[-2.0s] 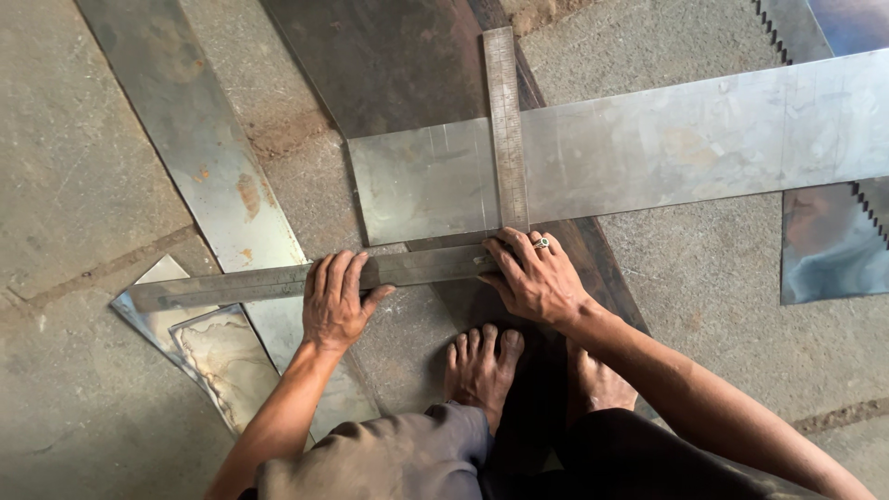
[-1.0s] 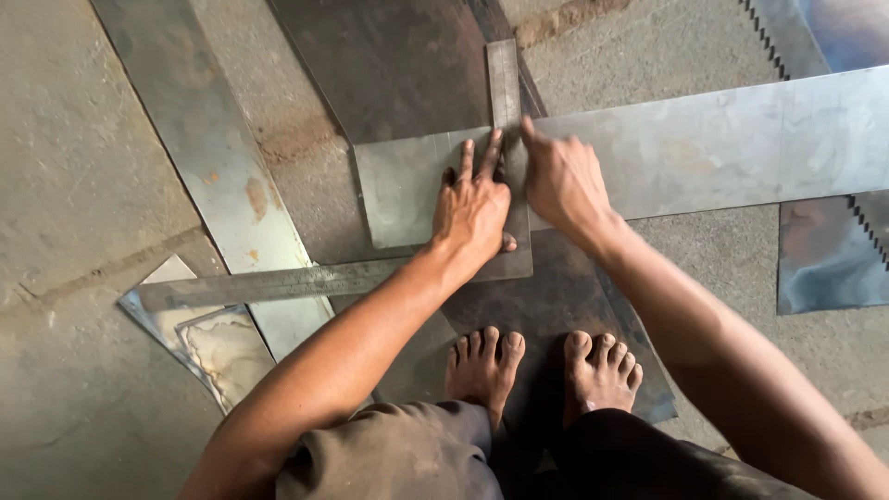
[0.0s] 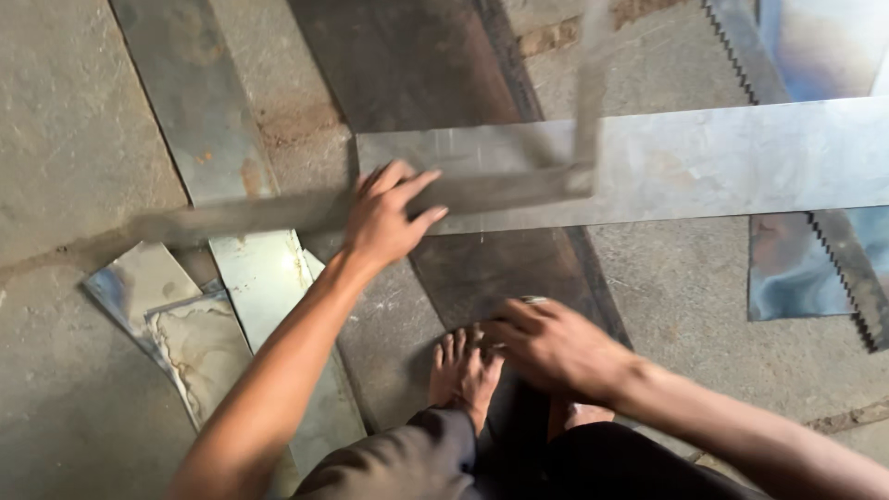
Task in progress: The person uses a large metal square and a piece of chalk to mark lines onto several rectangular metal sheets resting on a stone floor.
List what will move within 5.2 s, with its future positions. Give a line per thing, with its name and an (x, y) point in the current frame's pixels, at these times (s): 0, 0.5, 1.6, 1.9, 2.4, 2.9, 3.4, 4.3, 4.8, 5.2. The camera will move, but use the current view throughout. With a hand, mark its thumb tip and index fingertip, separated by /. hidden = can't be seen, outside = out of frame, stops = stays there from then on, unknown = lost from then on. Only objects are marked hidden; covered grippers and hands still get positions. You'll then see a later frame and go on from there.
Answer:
large L-shaped metal square: (451, 194) (464, 185) (465, 187) (466, 159) (466, 116) (465, 117) (465, 117) (466, 117) (375, 271) (372, 264)
left hand: (438, 218)/(432, 182) (454, 205)/(450, 169) (454, 209)/(450, 173) (453, 178)/(444, 142) (453, 140)/(446, 101) (457, 141)/(450, 100) (456, 140)/(447, 102) (459, 143)/(453, 102) (369, 297)/(359, 247) (357, 287)/(326, 253)
right hand: (503, 360)/(483, 329) (664, 394)/(628, 361) (487, 225)/(487, 219) (484, 296)/(485, 289) (486, 270)/(490, 263) (473, 230)/(473, 221) (486, 208)/(488, 200) (491, 195)/(508, 186) (458, 278)/(459, 231) (445, 274)/(447, 232)

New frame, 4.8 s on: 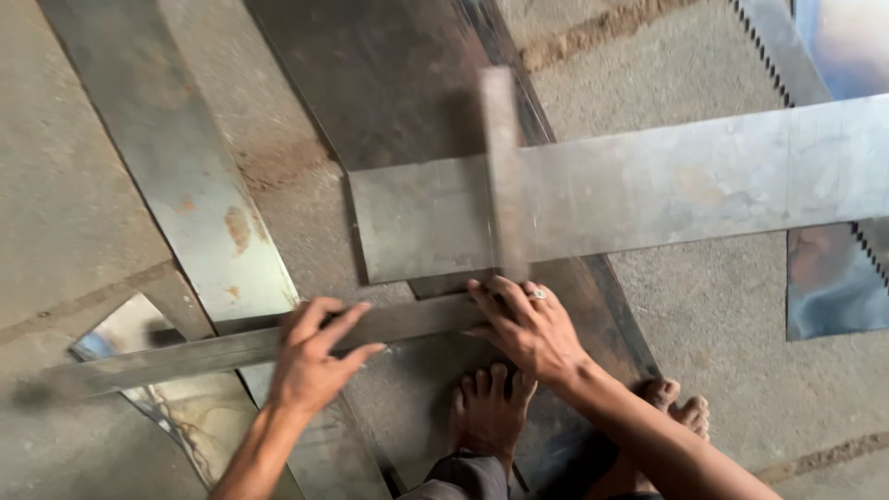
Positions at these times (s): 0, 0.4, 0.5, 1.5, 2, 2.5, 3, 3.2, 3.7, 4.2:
large L-shaped metal square: (389, 325) (385, 316) (384, 315) (388, 312) (387, 304) (351, 323) (383, 311) (428, 343) (607, 247) (637, 214)
small piece of chalk: hidden hidden hidden (462, 297) (501, 255) (530, 274) (562, 295) (574, 304) (707, 230) (738, 187)
left hand: (383, 351)/(370, 299) (369, 338)/(335, 304) (368, 339)/(334, 305) (370, 335)/(338, 302) (410, 322)/(372, 261) (479, 286)/(462, 188) (385, 261)/(361, 218) (396, 381)/(378, 314) (531, 271)/(531, 225) (542, 244)/(553, 200)
right hand: (477, 329)/(477, 278) (464, 324)/(465, 281) (463, 322)/(465, 281) (463, 316)/(466, 275) (508, 272)/(506, 230) (499, 220)/(495, 179) (482, 323)/(453, 273) (559, 352)/(538, 313) (677, 278)/(720, 231) (687, 227)/(751, 178)

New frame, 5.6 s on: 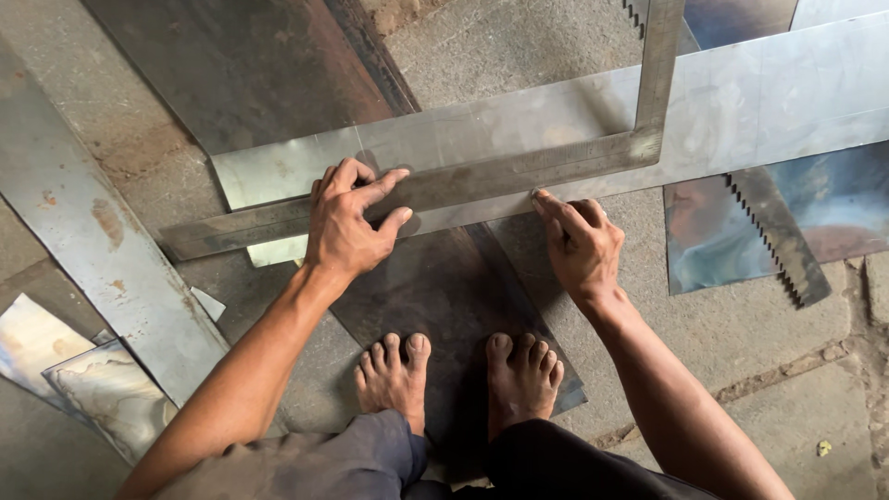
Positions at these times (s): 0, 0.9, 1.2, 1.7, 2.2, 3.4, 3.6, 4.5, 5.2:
large L-shaped metal square: (479, 181) (487, 180) (492, 179) (489, 180) (497, 179) (390, 300) (387, 299) (376, 301) (401, 290)
small piece of chalk: (533, 194) (564, 193) (567, 191) hidden hidden (480, 291) (480, 291) hidden (505, 272)
left hand: (408, 218)/(406, 174) (411, 217)/(410, 175) (415, 215)/(412, 171) (414, 215)/(413, 171) (418, 214)/(418, 170) (323, 327)/(286, 295) (324, 329)/(286, 295) (496, 282)/(501, 199) (313, 320)/(278, 286)
right hand: (550, 210)/(541, 191) (577, 208)/(571, 191) (579, 207)/(571, 189) (540, 245)/(533, 232) (542, 217)/(534, 217) (482, 304)/(485, 262) (483, 304)/(486, 261) (548, 274)/(544, 229) (510, 294)/(511, 250)

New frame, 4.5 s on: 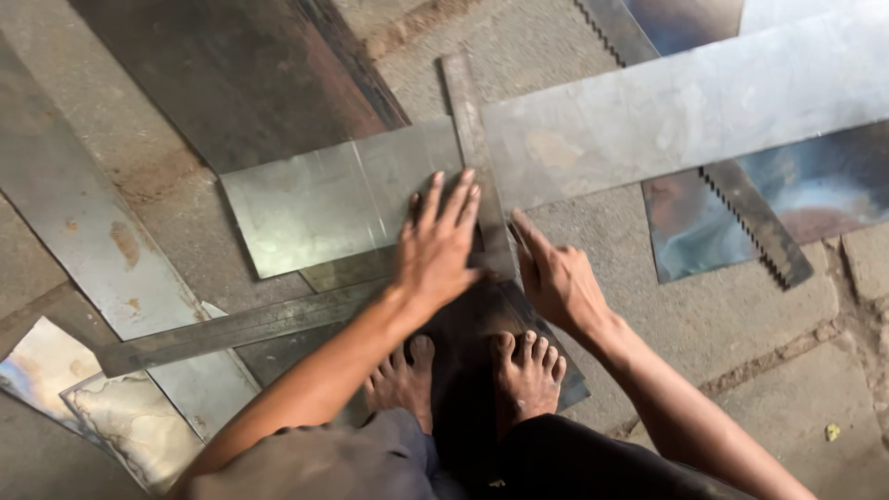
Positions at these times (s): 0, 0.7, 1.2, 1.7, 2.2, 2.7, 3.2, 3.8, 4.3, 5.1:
large L-shaped metal square: (361, 299) (385, 288) (389, 287) (384, 295) (374, 293) (415, 294) (447, 314) (467, 173) (473, 175) (481, 176)
small piece of chalk: hidden (481, 263) (485, 264) hidden hidden hidden hidden (606, 169) hidden hidden
long shiny silver metal sheet: (611, 131) (611, 131) (611, 131) (611, 131) (611, 131) (588, 148) (470, 150) stops
left hand: (474, 273)/(471, 194) (304, 324)/(269, 293) (308, 326)/(271, 293) (499, 252)/(513, 186) (507, 254)/(503, 171) (391, 159)/(353, 102) (374, 329)/(356, 294) (417, 206)/(409, 171) stops
right hand: (520, 260)/(512, 218) (488, 284)/(484, 241) (492, 285)/(492, 241) (542, 242)/(555, 195) (546, 253)/(539, 210) (535, 284)/(515, 250) (549, 309)/(560, 275) (602, 178)/(607, 151) (530, 233)/(531, 219) (512, 241)/(509, 237)

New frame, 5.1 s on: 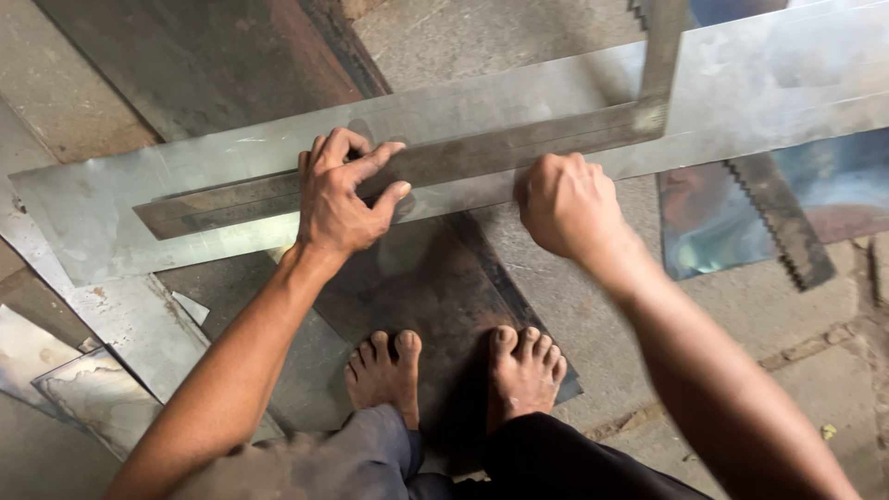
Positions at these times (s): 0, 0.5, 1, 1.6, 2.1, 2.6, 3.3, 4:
large L-shaped metal square: (479, 154) (476, 154) (478, 148) (463, 63) (470, 77) (475, 73) stops
small piece of chalk: hidden hidden (541, 163) hidden hidden hidden (509, 90) hidden
left hand: (408, 191)/(404, 148) (406, 189)/(401, 146) (406, 188)/(400, 145) (401, 102)/(374, 48) (411, 114)/(391, 71) (410, 114)/(389, 67) (409, 111)/(390, 63) (409, 114)/(393, 61)
right hand: (511, 226)/(508, 221) (550, 218)/(543, 208) (552, 168)/(551, 163) (526, 287)/(530, 276) (514, 265)/(515, 256) (513, 253)/(512, 246) (517, 103)/(515, 84) (502, 294)/(505, 286)

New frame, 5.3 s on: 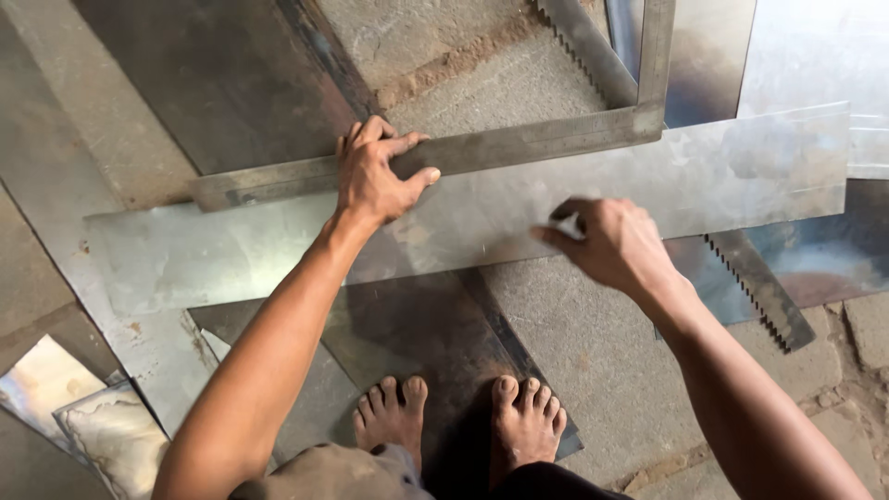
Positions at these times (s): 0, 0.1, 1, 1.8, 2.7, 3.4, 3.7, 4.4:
large L-shaped metal square: (493, 149) (488, 170) (396, 310) (400, 309) (376, 299) (381, 308) (359, 290) (361, 290)
small piece of chalk: (567, 225) (572, 191) (495, 296) (499, 296) hidden (536, 252) (454, 302) (457, 298)
left hand: (437, 177)/(423, 136) (430, 211)/(412, 163) (307, 348)/(271, 316) (310, 348)/(275, 316) (519, 273)/(503, 168) (345, 346)/(343, 281) (318, 312)/(320, 262) (314, 316)/(279, 276)
right hand: (540, 234)/(559, 219) (552, 237)/(578, 194) (501, 309)/(495, 267) (504, 309)/(499, 265) (537, 206)/(533, 153) (533, 269)/(523, 262) (449, 318)/(455, 265) (460, 304)/(465, 263)

